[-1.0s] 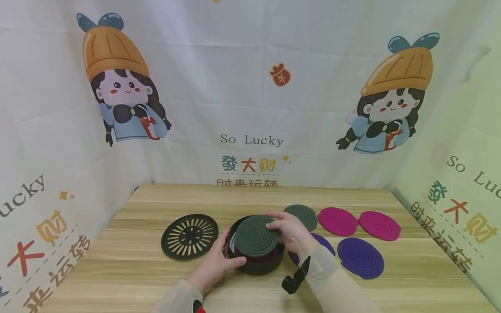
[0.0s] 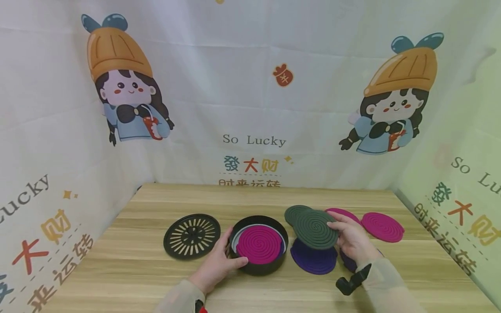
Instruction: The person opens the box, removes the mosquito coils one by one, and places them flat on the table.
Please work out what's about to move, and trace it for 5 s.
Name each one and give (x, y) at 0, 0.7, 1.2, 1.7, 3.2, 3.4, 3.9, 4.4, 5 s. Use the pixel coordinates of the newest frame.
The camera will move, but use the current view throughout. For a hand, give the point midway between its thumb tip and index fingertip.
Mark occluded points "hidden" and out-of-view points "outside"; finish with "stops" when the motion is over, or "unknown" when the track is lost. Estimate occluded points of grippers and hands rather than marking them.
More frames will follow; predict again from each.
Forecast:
green mosquito coil: (315, 229) hidden hidden (414, 262) stops

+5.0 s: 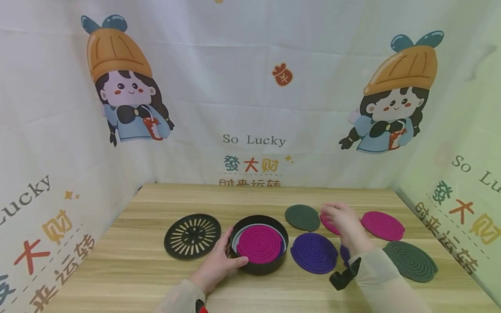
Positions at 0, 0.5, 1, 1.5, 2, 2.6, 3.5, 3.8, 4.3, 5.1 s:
right hand: (312, 204) (276, 207) (260, 215) (255, 218) stops

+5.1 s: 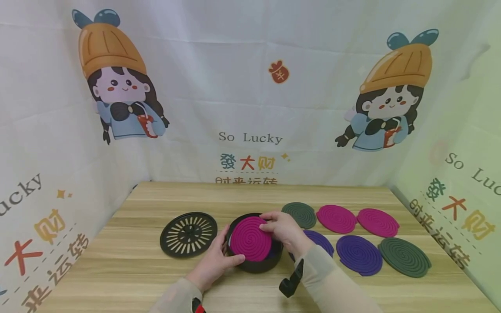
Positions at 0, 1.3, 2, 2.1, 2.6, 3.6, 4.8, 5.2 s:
pink mosquito coil: (251, 239) (252, 239) (261, 230) (263, 229) (281, 229) (317, 284) (324, 296) (323, 296)
right hand: (253, 217) (253, 218) (267, 212) (270, 212) (287, 213) (313, 258) (319, 270) (321, 269)

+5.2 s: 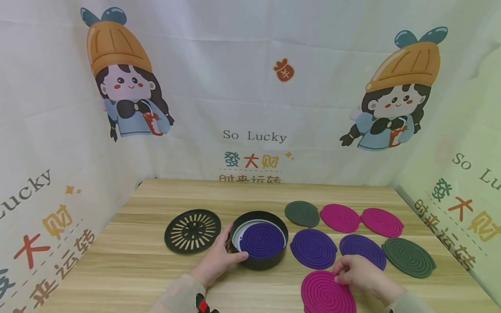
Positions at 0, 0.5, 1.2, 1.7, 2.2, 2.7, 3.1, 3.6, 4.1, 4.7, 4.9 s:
pink mosquito coil: (328, 295) (315, 297) stops
right hand: (324, 268) (297, 233) (255, 216) (252, 217) (251, 218) (249, 221) (250, 221) (252, 215) (256, 217) stops

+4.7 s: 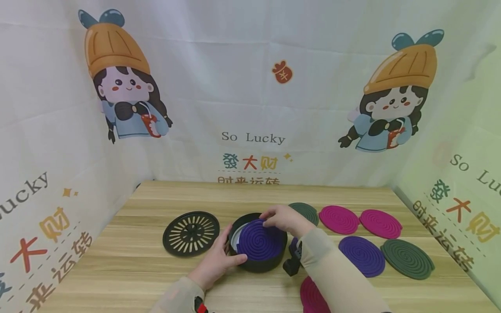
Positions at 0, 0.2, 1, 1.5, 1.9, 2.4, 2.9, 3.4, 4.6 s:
purple mosquito coil: (261, 240) (261, 239) (257, 239) (257, 238) (257, 238) (264, 229) (273, 226) (287, 227) (329, 246)
right hand: (255, 218) (257, 217) (255, 216) (256, 219) (258, 218) (267, 211) (277, 210) (289, 211) (329, 228)

